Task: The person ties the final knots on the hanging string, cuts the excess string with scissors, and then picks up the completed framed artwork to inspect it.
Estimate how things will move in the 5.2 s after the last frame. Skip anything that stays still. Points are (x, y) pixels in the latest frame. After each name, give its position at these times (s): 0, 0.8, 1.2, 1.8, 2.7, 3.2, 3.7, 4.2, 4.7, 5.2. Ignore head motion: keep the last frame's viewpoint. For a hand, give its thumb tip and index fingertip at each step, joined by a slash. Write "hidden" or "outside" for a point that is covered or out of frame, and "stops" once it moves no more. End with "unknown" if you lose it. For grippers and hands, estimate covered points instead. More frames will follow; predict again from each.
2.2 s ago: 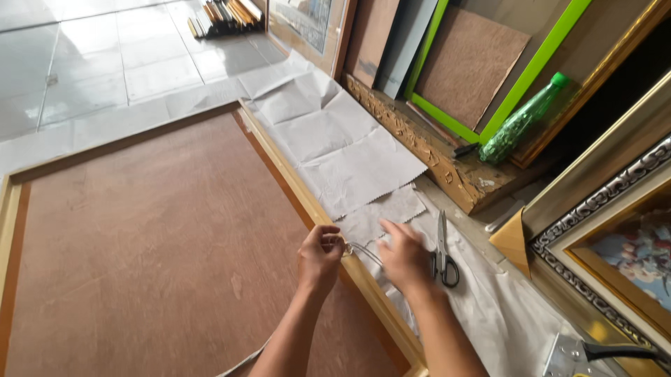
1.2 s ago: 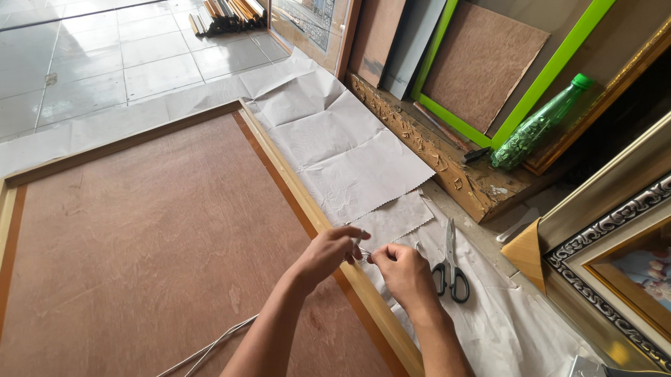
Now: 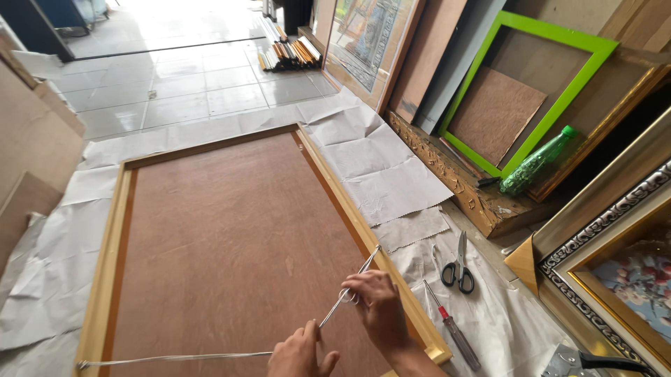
white hanging string: (267, 354) outside outside outside (280, 345) (279, 350) (281, 353) (282, 329) (282, 324) (281, 315)
left hand: (337, 356)/(314, 343) outside outside outside (362, 307)/(344, 305) (363, 307)/(363, 310) (357, 313)/(340, 309) (358, 300)/(358, 304) (361, 298)/(362, 305) (354, 285)/(355, 292)
right hand: (344, 291)/(342, 285) (352, 319)/(351, 311) (350, 313)/(350, 310) (357, 315)/(358, 311) (347, 333)/(346, 327) (363, 308)/(363, 302) (367, 311)/(374, 287) (366, 301)/(358, 286) (362, 299)/(364, 282) (413, 267)/(417, 267)

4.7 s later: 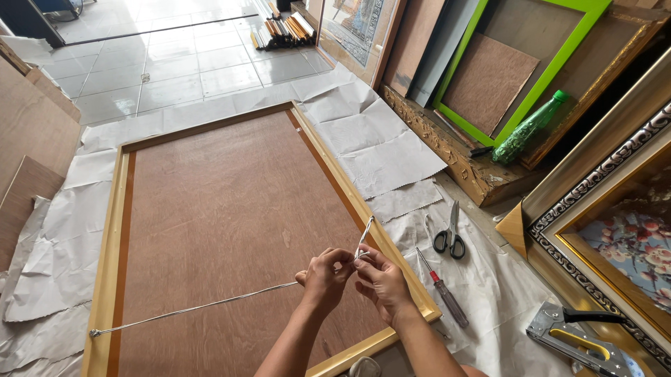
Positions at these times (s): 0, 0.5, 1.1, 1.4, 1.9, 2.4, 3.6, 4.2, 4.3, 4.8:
white hanging string: (281, 286) (280, 278) (308, 222) (306, 229) (272, 268) (279, 293) (262, 296) (255, 295) (260, 286) (257, 290)
left hand: (356, 260)/(357, 266) (348, 248)/(350, 255) (305, 220)/(298, 232) (304, 229)/(295, 238) (335, 251)/(351, 246) (343, 253)/(350, 274) (344, 250)/(336, 250) (330, 266)/(333, 272) (319, 269)/(323, 275) (293, 347)/(284, 307)
right hand: (356, 261)/(358, 246) (404, 230)/(408, 230) (392, 215)/(404, 219) (398, 213)/(411, 224) (343, 266)/(351, 278) (366, 247)/(352, 254) (375, 252)/(382, 237) (333, 273)/(331, 278) (332, 272)/(329, 274) (329, 298)/(320, 283)

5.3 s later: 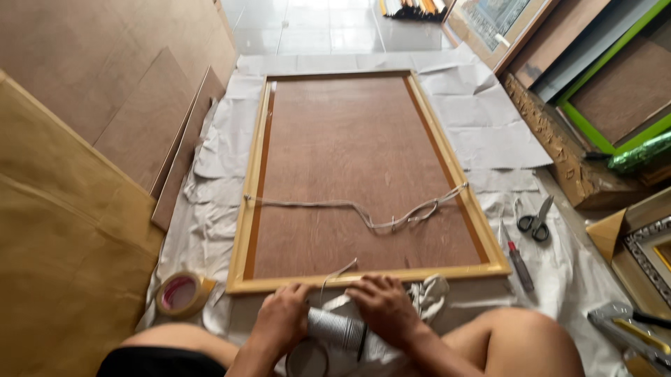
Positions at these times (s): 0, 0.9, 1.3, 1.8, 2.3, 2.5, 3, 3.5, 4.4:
thin roll of brown tape: (307, 359) (315, 314) (346, 282) (326, 274) (346, 267) (338, 276) (350, 267) (331, 264) (322, 267)
left hand: (300, 313)/(317, 288) (321, 262)/(324, 270) (336, 272)/(347, 275) (303, 255)/(331, 262) (337, 289)/(346, 261) (328, 282)/(340, 261) (332, 277)/(323, 304) (349, 289)/(343, 268) (313, 290)/(324, 278)
right hand: (357, 303)/(347, 294) (309, 301)/(299, 297) (357, 264)/(343, 262) (337, 286)/(344, 246) (343, 272)/(348, 251) (341, 278)/(345, 240) (357, 257)/(358, 248) (348, 256)/(345, 249) (341, 279)/(350, 272)

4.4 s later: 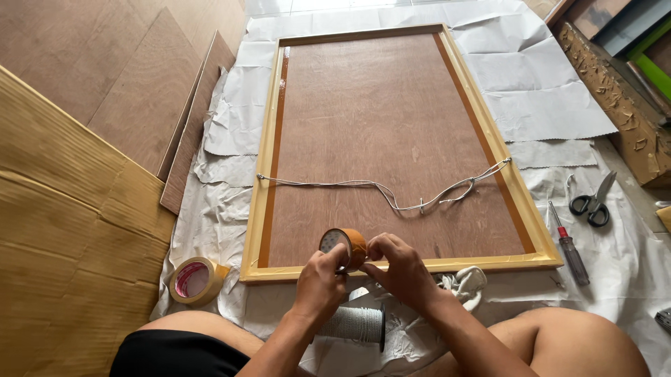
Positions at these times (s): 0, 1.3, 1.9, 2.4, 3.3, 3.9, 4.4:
thin roll of brown tape: (343, 250) (342, 250) (345, 251) (335, 256) (337, 264) (330, 306) (340, 281)
small metal cutter blade: (356, 293) (356, 293) (356, 293) (356, 293) (352, 289) (355, 276) (358, 261)
left hand: (334, 277)/(346, 264) (329, 278)/(343, 269) (341, 276)/(344, 271) (348, 259)/(330, 262) (342, 245)/(339, 226) (340, 281)/(345, 272) (347, 266)/(346, 241)
right hand: (364, 265)/(375, 259) (368, 252)/(372, 231) (365, 250)/(368, 248) (363, 242)/(364, 244) (367, 286)/(359, 293) (392, 301)/(388, 300) (367, 269)/(363, 260)

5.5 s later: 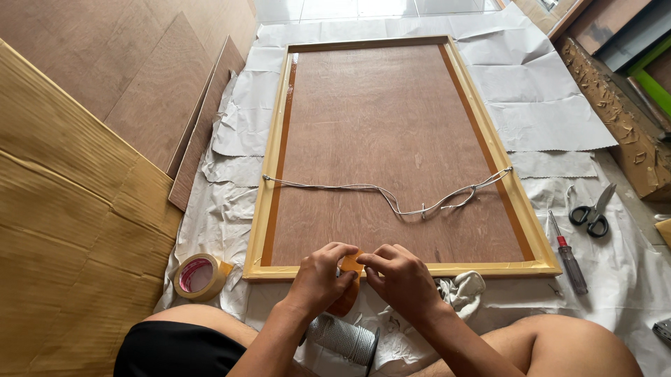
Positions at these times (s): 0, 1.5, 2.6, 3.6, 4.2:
thin roll of brown tape: (344, 290) (350, 307) hidden hidden hidden
small strip of brown tape: (353, 262) (438, 215) (452, 196) stops
left hand: (353, 274)/(358, 254) (367, 275)/(367, 249) (440, 205)/(439, 205) stops
right hand: (370, 266)/(359, 260) (444, 211)/(442, 216) (455, 191)/(457, 191) (451, 191)/(450, 187) (452, 194)/(455, 191)

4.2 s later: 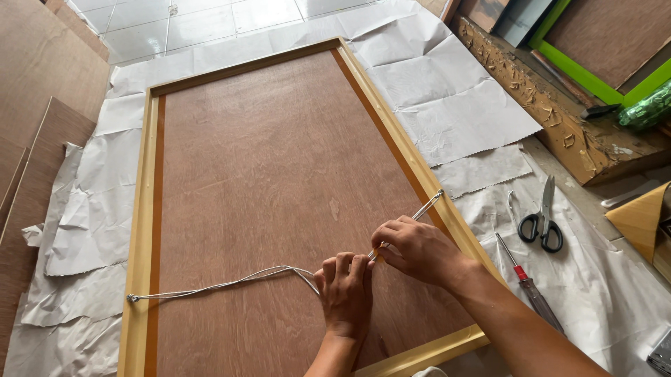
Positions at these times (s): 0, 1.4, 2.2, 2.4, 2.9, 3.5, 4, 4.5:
small strip of brown tape: (376, 252) (381, 249) (375, 243) (374, 244) (367, 241) stops
left hand: (370, 264)/(369, 265) (372, 265)/(371, 267) (364, 270)/(369, 255) (379, 255)/(371, 258) (359, 247)/(362, 262) (358, 245)/(360, 268) (355, 241)/(358, 265) (360, 244)/(362, 260)
right hand: (377, 251)/(379, 247) (385, 254)/(369, 227) (379, 246)/(373, 214) (379, 247)/(372, 215) (370, 245)/(369, 242) (372, 246)/(370, 250) (373, 246)/(372, 236) (370, 245)/(373, 241)

